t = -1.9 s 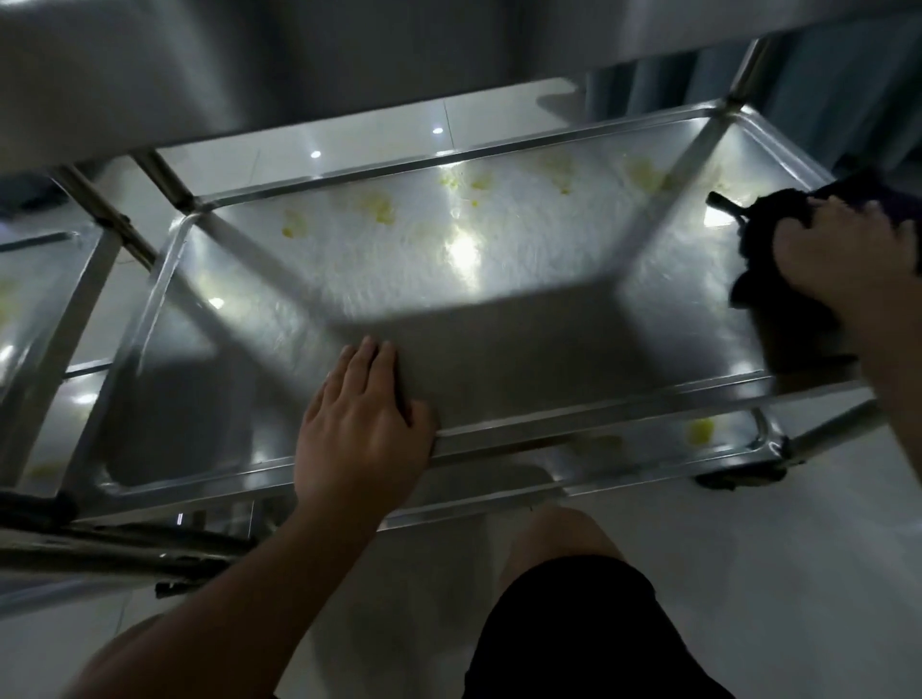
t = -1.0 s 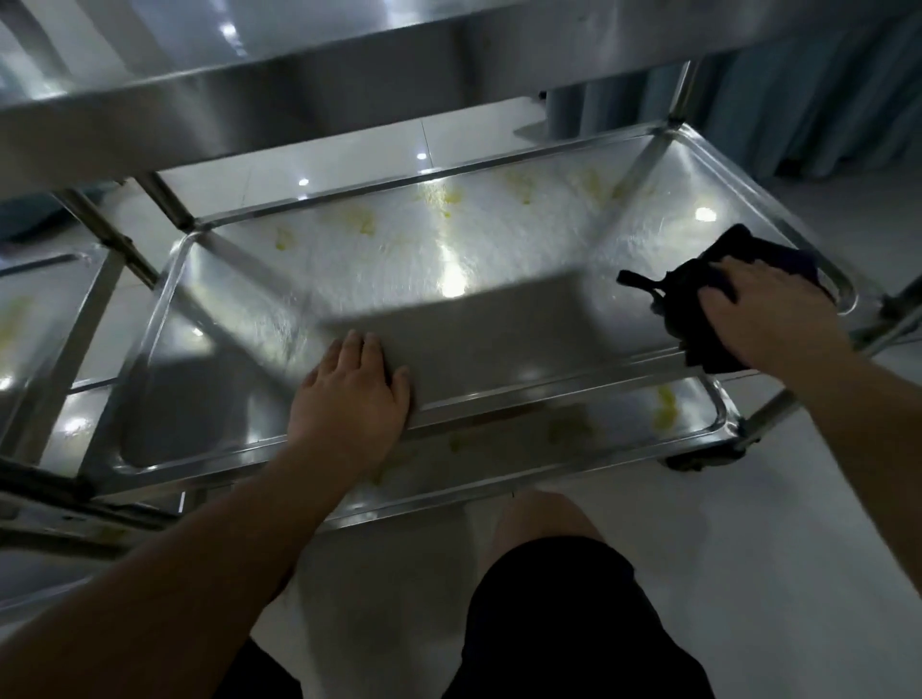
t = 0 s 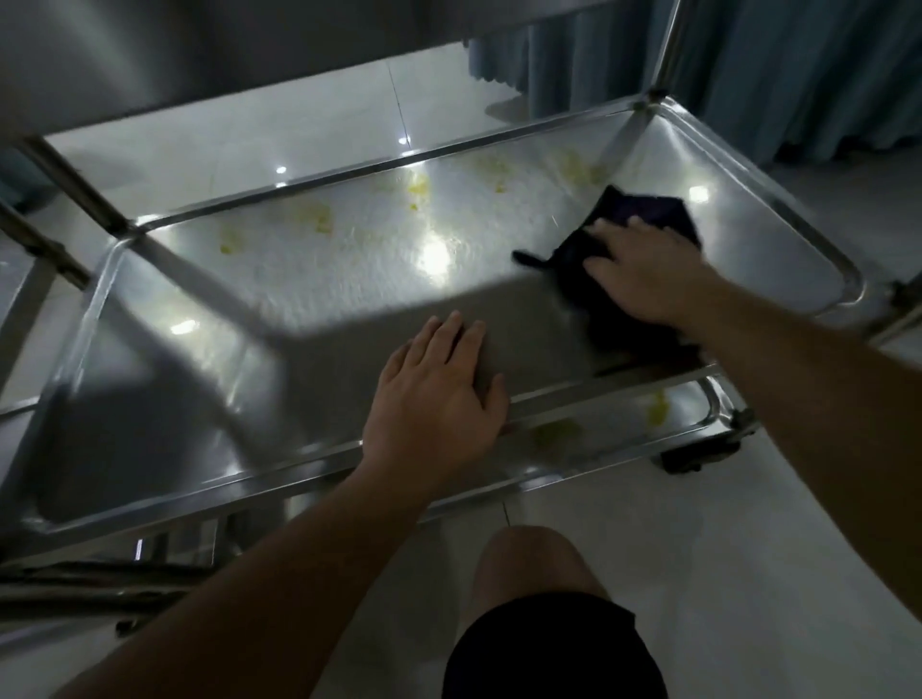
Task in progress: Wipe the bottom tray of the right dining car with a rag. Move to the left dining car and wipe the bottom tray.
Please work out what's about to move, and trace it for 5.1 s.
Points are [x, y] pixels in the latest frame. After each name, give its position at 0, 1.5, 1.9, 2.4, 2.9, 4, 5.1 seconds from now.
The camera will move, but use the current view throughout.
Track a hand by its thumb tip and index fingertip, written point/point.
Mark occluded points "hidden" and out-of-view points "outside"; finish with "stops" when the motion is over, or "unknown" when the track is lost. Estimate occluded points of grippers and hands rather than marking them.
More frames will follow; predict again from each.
dark purple rag: [627, 259] [400, 352] [219, 365] [190, 378] [167, 409] [160, 471] hidden
left hand: [496, 376]/[475, 320] [117, 480]/[113, 437] [120, 476]/[88, 428] outside outside outside unknown
right hand: [592, 260]/[590, 230] [353, 355]/[374, 319] [162, 372]/[185, 331] [129, 390]/[159, 346] [106, 423]/[130, 377] [126, 552]/[142, 490] unknown

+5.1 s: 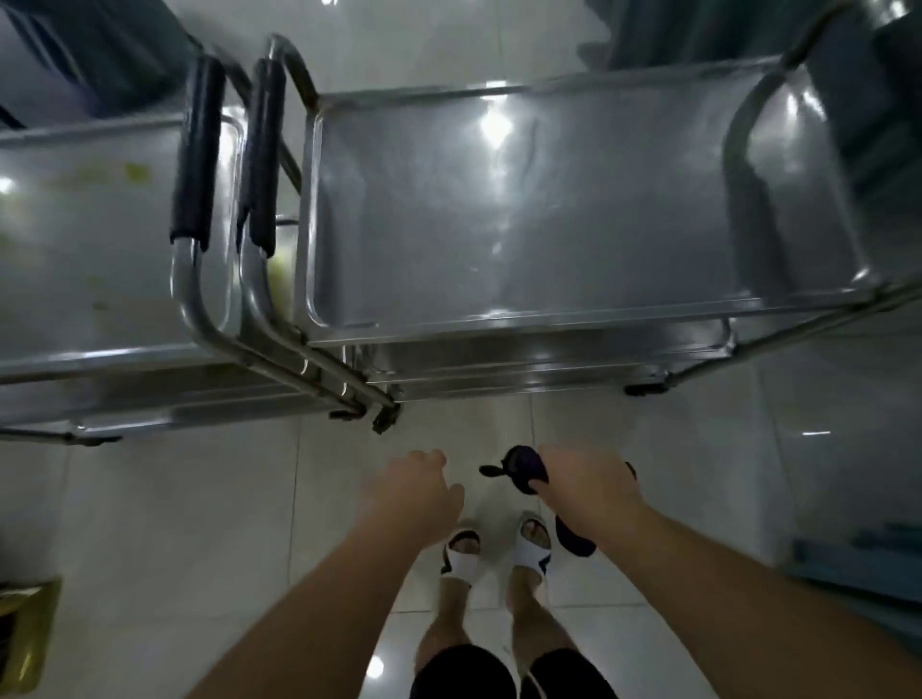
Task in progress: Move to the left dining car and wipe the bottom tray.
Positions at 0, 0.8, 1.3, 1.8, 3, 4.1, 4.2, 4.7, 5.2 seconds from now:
dark purple rag: [547, 487] outside outside outside outside outside outside outside outside
left hand: [458, 480]/[440, 458] [893, 495]/[857, 442] outside outside outside outside outside outside outside
right hand: [537, 472]/[546, 471] outside outside outside outside outside outside outside outside

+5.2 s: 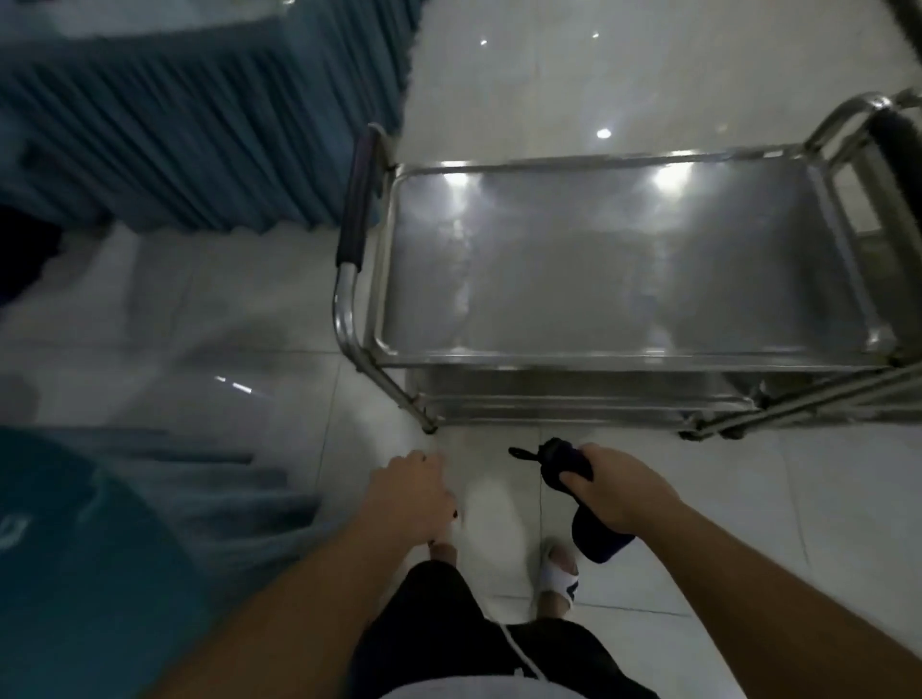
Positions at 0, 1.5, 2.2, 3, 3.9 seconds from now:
dark purple rag: [581, 490] [430, 380] [559, 382] [443, 323] [486, 329]
left hand: [448, 484]/[439, 461] [396, 368]/[398, 371] [395, 374]/[393, 380] [396, 373]/[394, 389] [396, 376]/[391, 390]
right hand: [562, 472]/[574, 472] [428, 379]/[432, 365] [542, 381]/[554, 363] [425, 326]/[429, 309] [465, 327]/[475, 309]

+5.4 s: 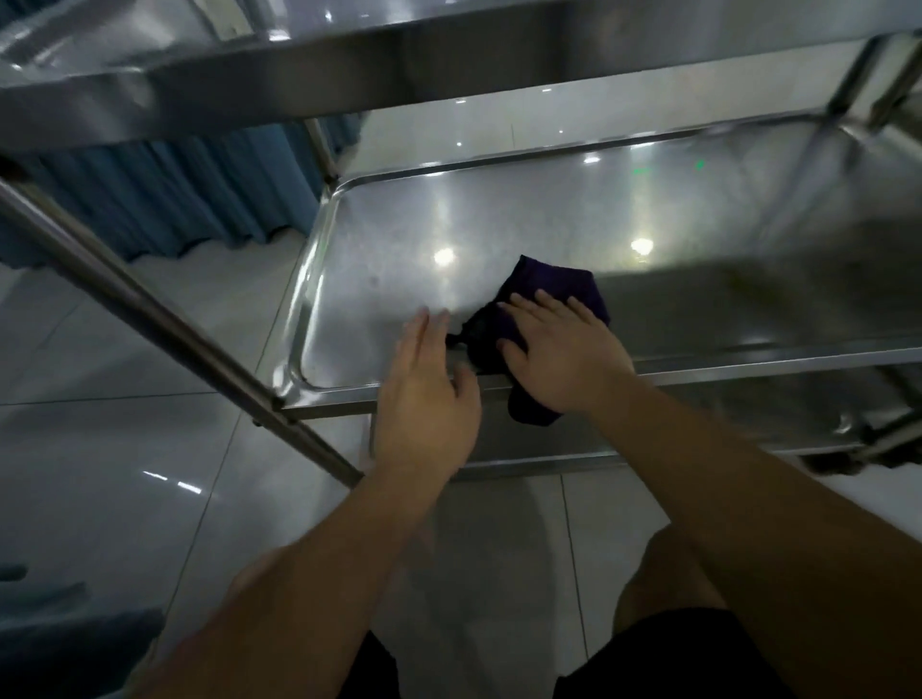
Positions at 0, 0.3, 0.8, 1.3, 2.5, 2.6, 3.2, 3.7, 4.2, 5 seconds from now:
dark purple rag: [537, 329] [767, 301] [663, 318] [785, 301] [740, 291] [766, 287] [781, 213] [895, 277] [709, 317] [503, 289]
left hand: [462, 361]/[439, 307] [522, 321]/[498, 295] [520, 332]/[497, 304] [517, 329]/[497, 308] [604, 336]/[579, 306] [607, 335]/[581, 303] [605, 339]/[584, 302] [606, 338]/[584, 304] [596, 330]/[580, 295] [400, 338]/[388, 310]
right hand: [503, 338]/[504, 299] [728, 300]/[736, 268] [635, 330]/[620, 293] [746, 296]/[754, 266] [714, 300]/[693, 269] [744, 293]/[718, 262] [742, 212]/[750, 199] [854, 269]/[867, 250] [685, 325]/[676, 295] [475, 302]/[471, 274]

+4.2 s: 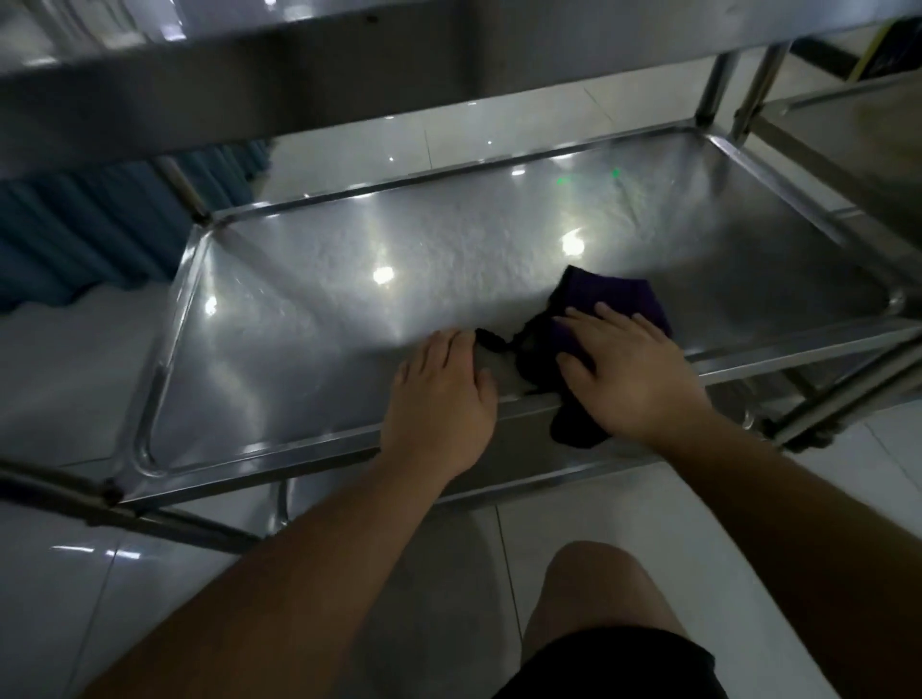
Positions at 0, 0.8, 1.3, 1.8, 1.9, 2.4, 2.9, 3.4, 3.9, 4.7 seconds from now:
dark purple rag: [591, 343] [386, 329] [522, 264] [370, 339] [409, 352] [576, 333] [576, 336] [468, 391] [395, 479] [348, 501]
left hand: [480, 367]/[465, 329] [269, 397]/[258, 365] [274, 398]/[260, 364] [270, 403]/[258, 370] [276, 401]/[261, 366] [275, 400]/[258, 363] [275, 403]/[256, 367] [275, 395]/[260, 367] [267, 410]/[264, 385] [271, 590]/[269, 577]
right hand: [566, 355]/[560, 321] [353, 347]/[354, 314] [483, 262]/[503, 244] [329, 356]/[335, 316] [369, 369]/[380, 325] [532, 325]/[569, 299] [524, 326]/[568, 296] [432, 401]/[464, 382] [369, 500]/[402, 461] [336, 479]/[357, 494]

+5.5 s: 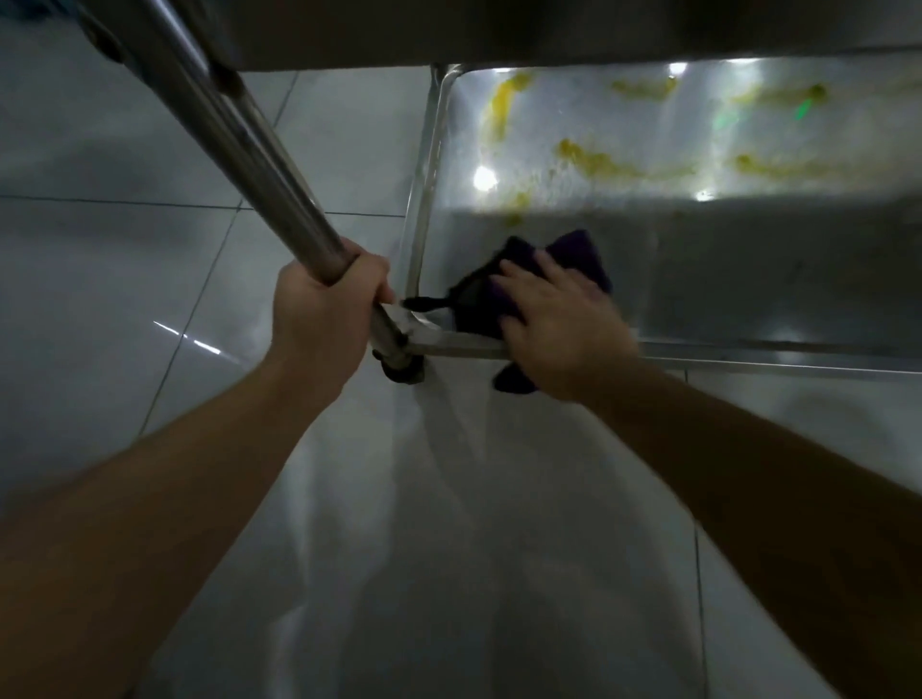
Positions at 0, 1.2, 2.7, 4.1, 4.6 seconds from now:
dark purple rag: [529, 298] [734, 214] [662, 302] [868, 313] outside
left hand: [381, 270]/[378, 280] [382, 265]/[371, 276] [379, 286]/[373, 287] [770, 292]/[740, 253] [811, 315]/[775, 265]
right hand: [504, 315]/[494, 274] [697, 203]/[735, 182] [633, 315]/[621, 273] [836, 336]/[809, 290] outside

